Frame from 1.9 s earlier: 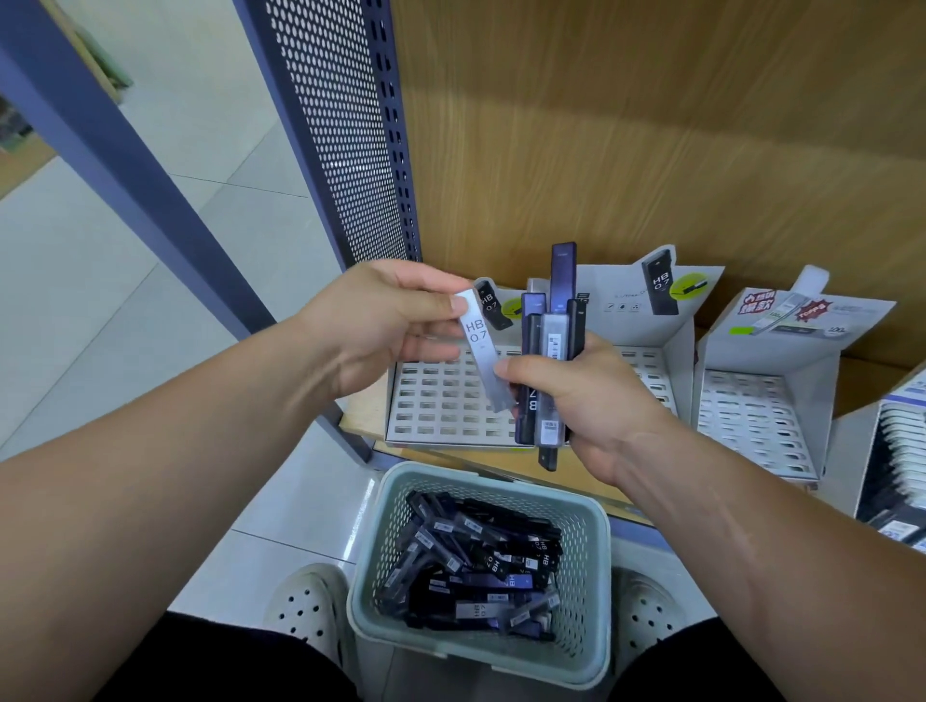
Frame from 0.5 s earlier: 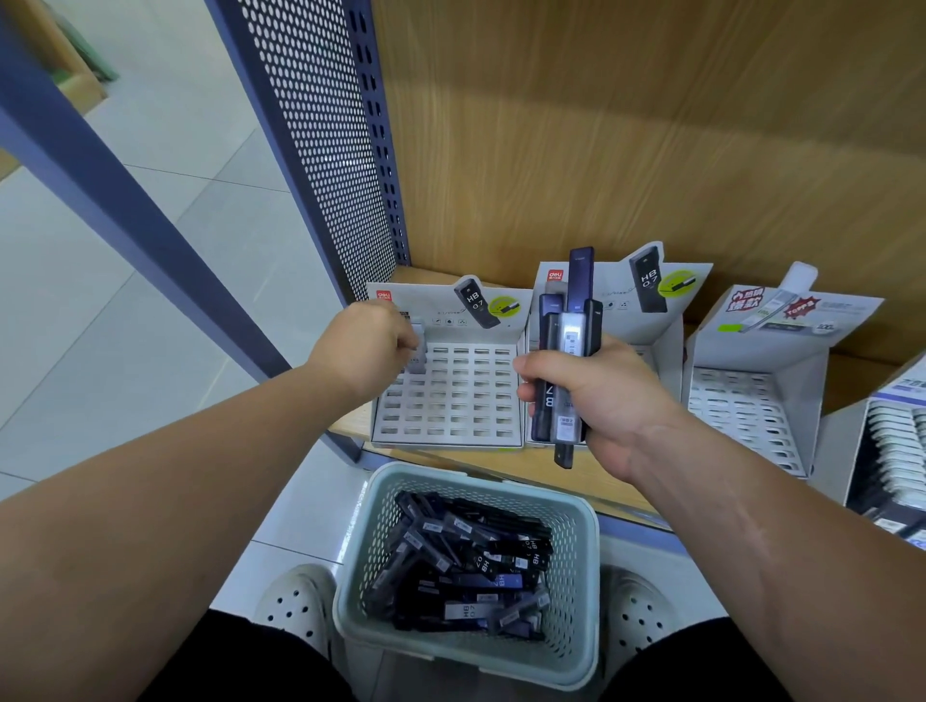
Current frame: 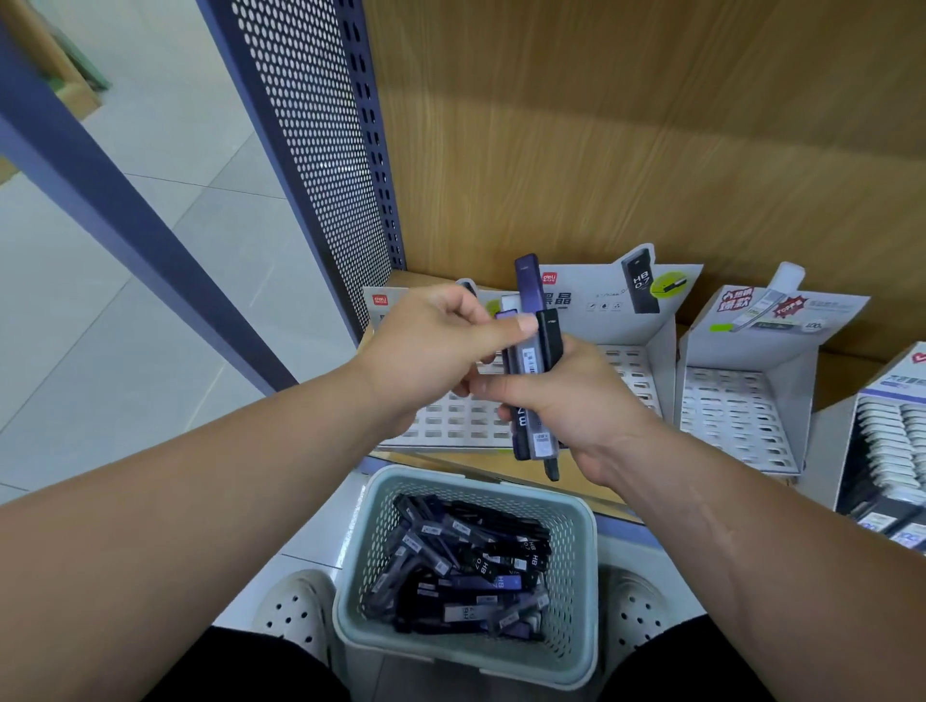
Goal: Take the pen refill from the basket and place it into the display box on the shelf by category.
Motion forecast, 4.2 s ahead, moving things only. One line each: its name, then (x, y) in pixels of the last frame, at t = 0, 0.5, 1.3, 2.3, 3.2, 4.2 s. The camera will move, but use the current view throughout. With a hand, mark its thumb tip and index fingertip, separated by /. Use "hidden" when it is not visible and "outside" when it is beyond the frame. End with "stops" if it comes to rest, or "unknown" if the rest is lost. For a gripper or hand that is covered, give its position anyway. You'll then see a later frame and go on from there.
bunch of refill cases: (534, 365) (536, 366) (537, 352) (514, 366) (566, 367) (566, 369)
clear refill case: (532, 376) (531, 407) (452, 323) (378, 383) (410, 357) (412, 362)
blue refill case: (529, 342) (511, 344) (516, 332) (497, 345) (545, 343) (544, 342)
blue refill case: (531, 294) (536, 306) (548, 295) (526, 312) (574, 311) (573, 310)
black refill case: hidden (523, 402) (522, 383) (499, 397) (552, 401) (553, 401)
left hand: (528, 324)/(490, 342) (510, 343)/(504, 347) (411, 290)/(410, 293) (377, 378)/(384, 333) (396, 360)/(400, 360) (401, 357)/(405, 358)
right hand: (469, 384)/(485, 359) (466, 368)/(479, 356) (485, 340)/(488, 340) (466, 368)/(474, 365) (517, 375)/(519, 368) (517, 373)/(522, 363)

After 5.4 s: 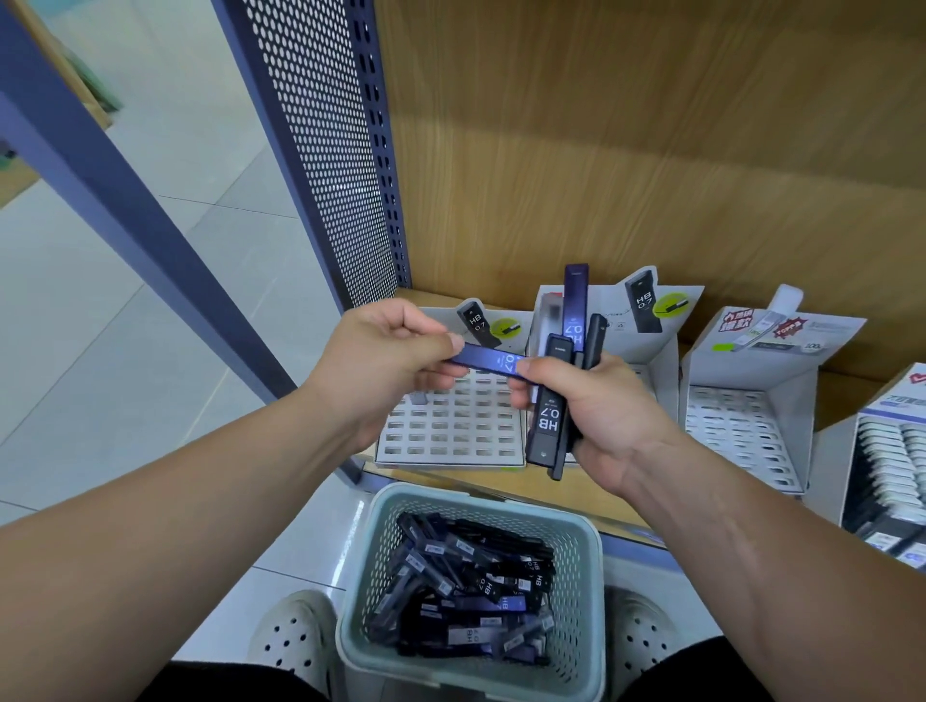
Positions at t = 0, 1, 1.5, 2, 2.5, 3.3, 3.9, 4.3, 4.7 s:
bunch of refill cases: (564, 376) (538, 381) (557, 382) (563, 380) (532, 412) (539, 394) (540, 395) (548, 399) (551, 402)
blue refill case: (488, 359) (376, 369) (392, 369) (397, 368) hidden hidden (395, 374) hidden hidden
blue refill case: (574, 311) (539, 318) (558, 319) (564, 320) (512, 343) (472, 379) (382, 384) (395, 379) (396, 380)
clear refill case: (550, 324) (514, 335) (532, 337) (540, 339) (488, 363) (518, 328) (517, 335) (525, 340) (527, 340)
black refill case: (550, 401) (525, 410) (546, 413) (554, 413) (533, 444) (528, 405) (529, 411) (538, 416) (542, 419)
left hand: (458, 348)/(446, 343) (374, 353)/(373, 336) (375, 371)/(374, 366) (383, 372)/(391, 369) (456, 310)/(458, 323) (449, 412)/(469, 333) (374, 371)/(379, 362) (374, 378)/(381, 380) (383, 380)/(396, 379)
right hand: (515, 365)/(516, 364) (491, 372)/(495, 379) (512, 378)/(517, 379) (519, 383)/(521, 382) (487, 426)/(499, 422) (496, 373)/(504, 372) (494, 380)/(505, 376) (503, 386)/(513, 382) (506, 388)/(515, 379)

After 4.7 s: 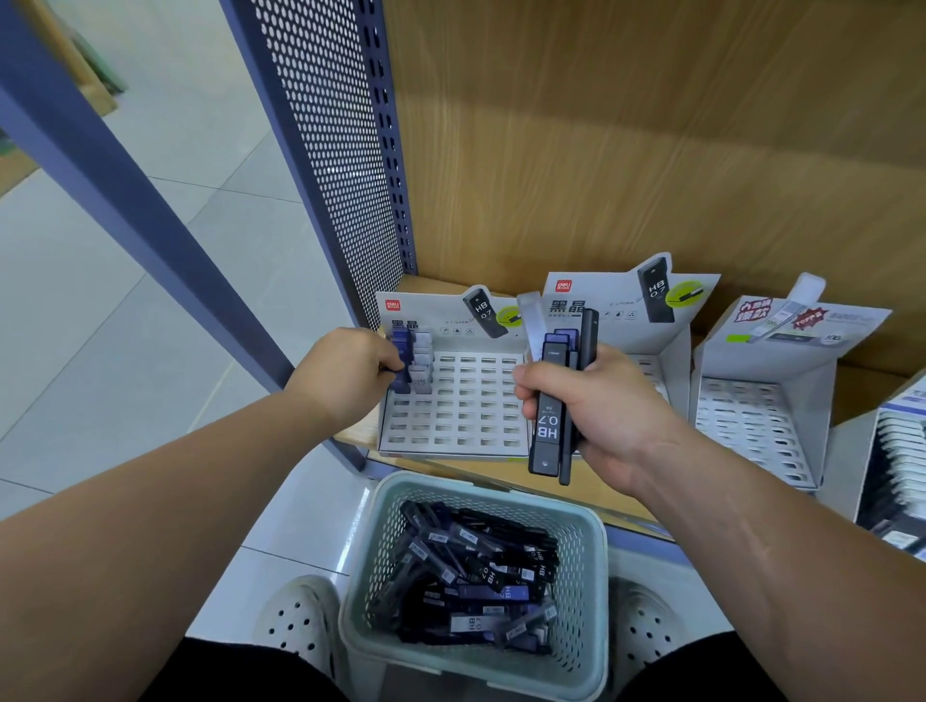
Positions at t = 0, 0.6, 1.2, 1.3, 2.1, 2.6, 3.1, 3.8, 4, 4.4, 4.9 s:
bunch of refill cases: (558, 392) (540, 418) (543, 394) (544, 393) (566, 397) (565, 386) (561, 378) (605, 393) (616, 393) (621, 393) (615, 396)
clear refill case: (534, 329) (480, 353) (479, 387) (466, 382) (421, 380) hidden hidden (422, 386) stops
black refill case: (548, 410) (533, 433) (530, 407) (533, 406) (556, 403) (552, 388) (522, 361) (445, 327) (445, 346) stops
blue refill case: hidden hidden hidden hidden hidden hidden (539, 390) (593, 393) (605, 393) (610, 392) (603, 396)
left hand: (387, 368)/(400, 367) (471, 338)/(468, 339) (473, 409)/(507, 329) (471, 381)/(487, 329) (407, 379)/(420, 375) (461, 372)/(456, 370) (498, 394)/(497, 387) (429, 316)/(439, 318) (427, 334)/(431, 345) (422, 333)/(433, 343) (412, 338)/(422, 349)
right hand: (512, 378)/(521, 369) (482, 406)/(489, 400) (494, 367)/(498, 360) (498, 368)/(502, 359) (519, 371)/(522, 367) (523, 336)/(530, 348) (525, 306)/(523, 335) (566, 333)/(571, 353) (575, 332)/(581, 348) (579, 332)/(586, 352) (569, 340)/(577, 365)

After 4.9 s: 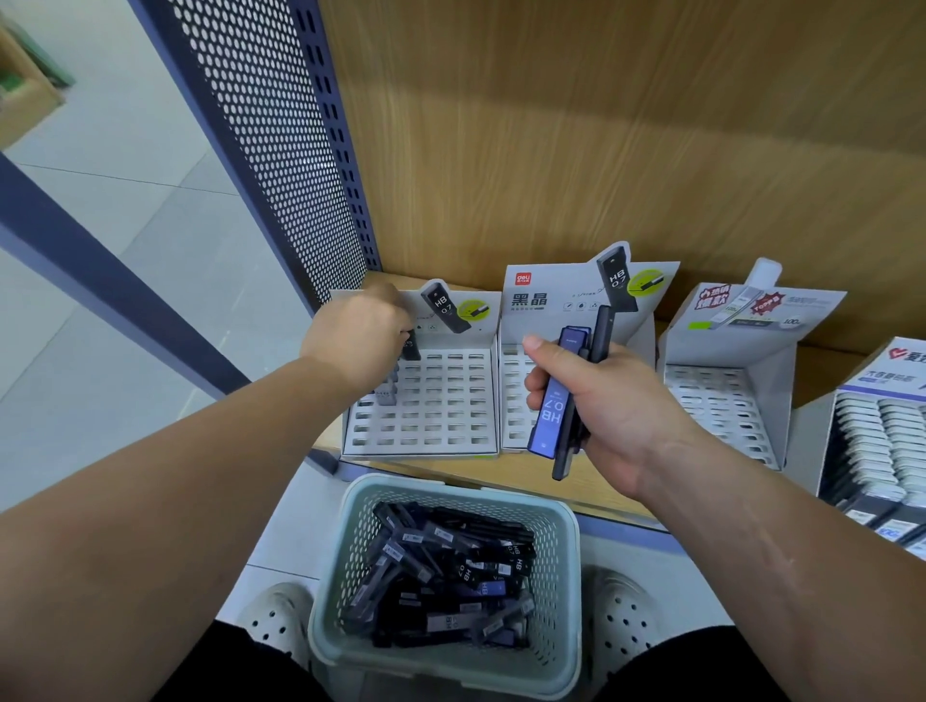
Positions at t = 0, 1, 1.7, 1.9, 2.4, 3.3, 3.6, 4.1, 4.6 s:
bunch of refill cases: (570, 392) (512, 386) (471, 397) (486, 390) (507, 386) (526, 390) (525, 382) (508, 380) (538, 369)
blue refill case: (558, 392) (466, 364) (399, 358) (354, 353) (353, 387) (360, 385) (362, 385) hidden hidden
black refill case: (583, 394) (517, 388) (483, 394) (496, 390) (515, 388) (532, 390) (532, 378) (500, 364) (464, 341)
blue refill case: hidden hidden hidden hidden hidden hidden hidden (499, 404) (531, 380)
left hand: (373, 338)/(383, 348) (437, 392)/(435, 396) (348, 364)/(351, 357) (306, 329)/(316, 321) (332, 390)/(349, 386) (344, 369)/(359, 362) (349, 387)/(360, 369) (463, 419)/(448, 413) (426, 334)/(436, 317)
right hand: (523, 337)/(532, 362) (466, 320)/(477, 348) (417, 341)/(428, 360) (431, 336)/(447, 354) (456, 332)/(470, 347) (476, 331)/(486, 349) (501, 304)/(503, 349) (503, 283)/(491, 342) (478, 313)/(507, 343)

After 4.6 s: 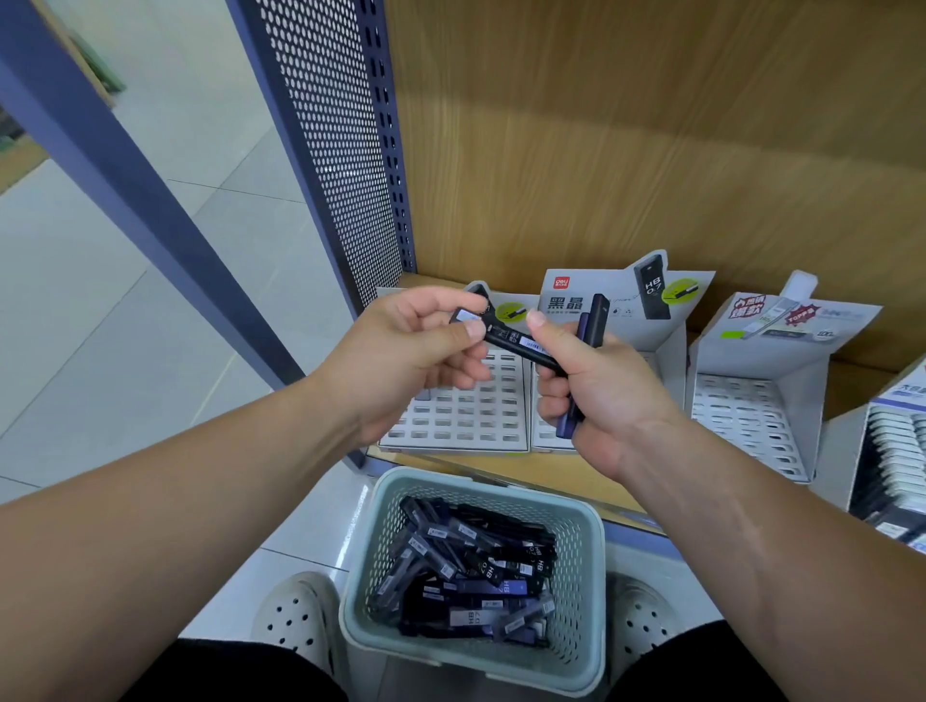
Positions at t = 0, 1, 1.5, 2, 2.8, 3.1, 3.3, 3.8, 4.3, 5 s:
bunch of refill cases: (582, 366) (648, 385) (643, 384) (625, 369) hidden hidden hidden hidden hidden hidden
black refill case: (506, 339) (448, 348) (448, 349) hidden hidden (439, 351) stops
blue refill case: (574, 376) (637, 400) (634, 399) (608, 383) (490, 340) (431, 321) (400, 382) (393, 396) stops
black refill case: (595, 330) (651, 362) (648, 363) (636, 358) (550, 356) (509, 374) (525, 377) (547, 374) (537, 368) (476, 343)
left hand: (477, 329)/(486, 313) (441, 334)/(431, 332) (436, 333)/(426, 337) (530, 329)/(509, 362) (467, 379)/(465, 369) (385, 313)/(400, 317) (372, 363)/(374, 371) (380, 384)/(381, 390) (396, 372)/(388, 368) (440, 378)/(443, 359)
right hand: (526, 311)/(552, 341) (606, 319)/(601, 359) (604, 317)/(597, 355) (600, 311)/(590, 337) (534, 303)/(511, 332) (479, 326)/(457, 362) (496, 324)/(485, 346) (529, 329)/(509, 336) (518, 340)/(504, 341) (491, 332)/(486, 315)

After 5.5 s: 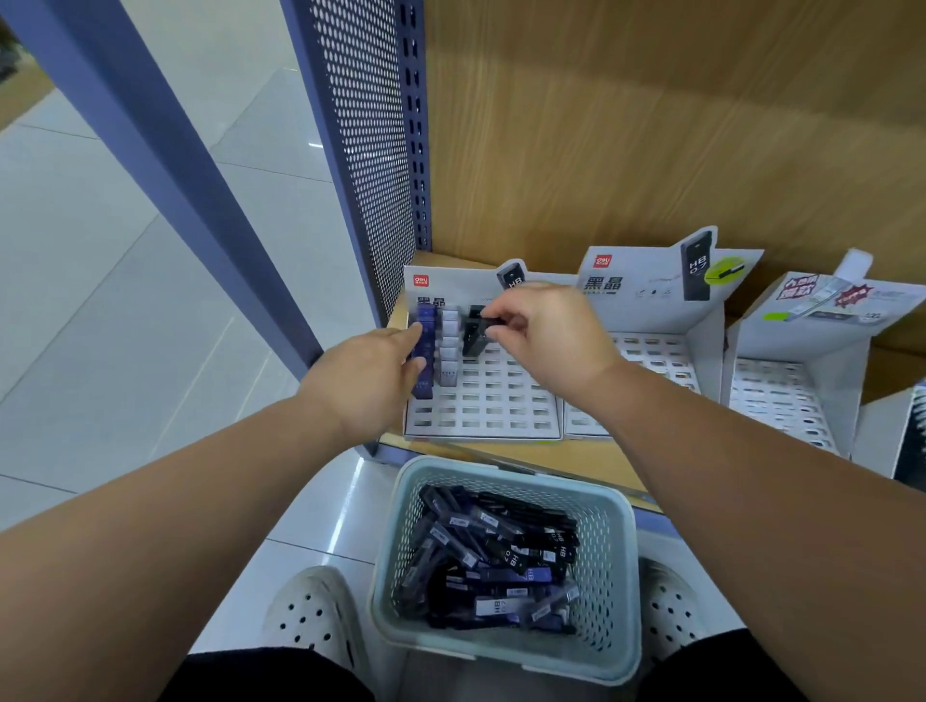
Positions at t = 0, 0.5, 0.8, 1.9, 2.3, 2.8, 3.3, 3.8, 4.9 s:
bunch of blue and black refill cases: hidden hidden hidden (512, 561) (513, 566) (507, 567) (510, 572) (525, 575) (611, 587)
left hand: (420, 351)/(420, 314) (416, 348)/(418, 313) (417, 363)/(418, 311) (382, 564)/(380, 545) (403, 524)/(400, 539) (403, 524)/(401, 535) (402, 524)/(399, 533) (403, 524)/(399, 533) (544, 523)/(538, 500)
right hand: (493, 327)/(485, 316) (475, 332)/(468, 333) (483, 340)/(479, 327) (497, 577)/(519, 498) (482, 578)/(522, 517) (492, 595)/(506, 536) (506, 624)/(508, 561) (520, 613)/(522, 576) (582, 648)/(557, 582)

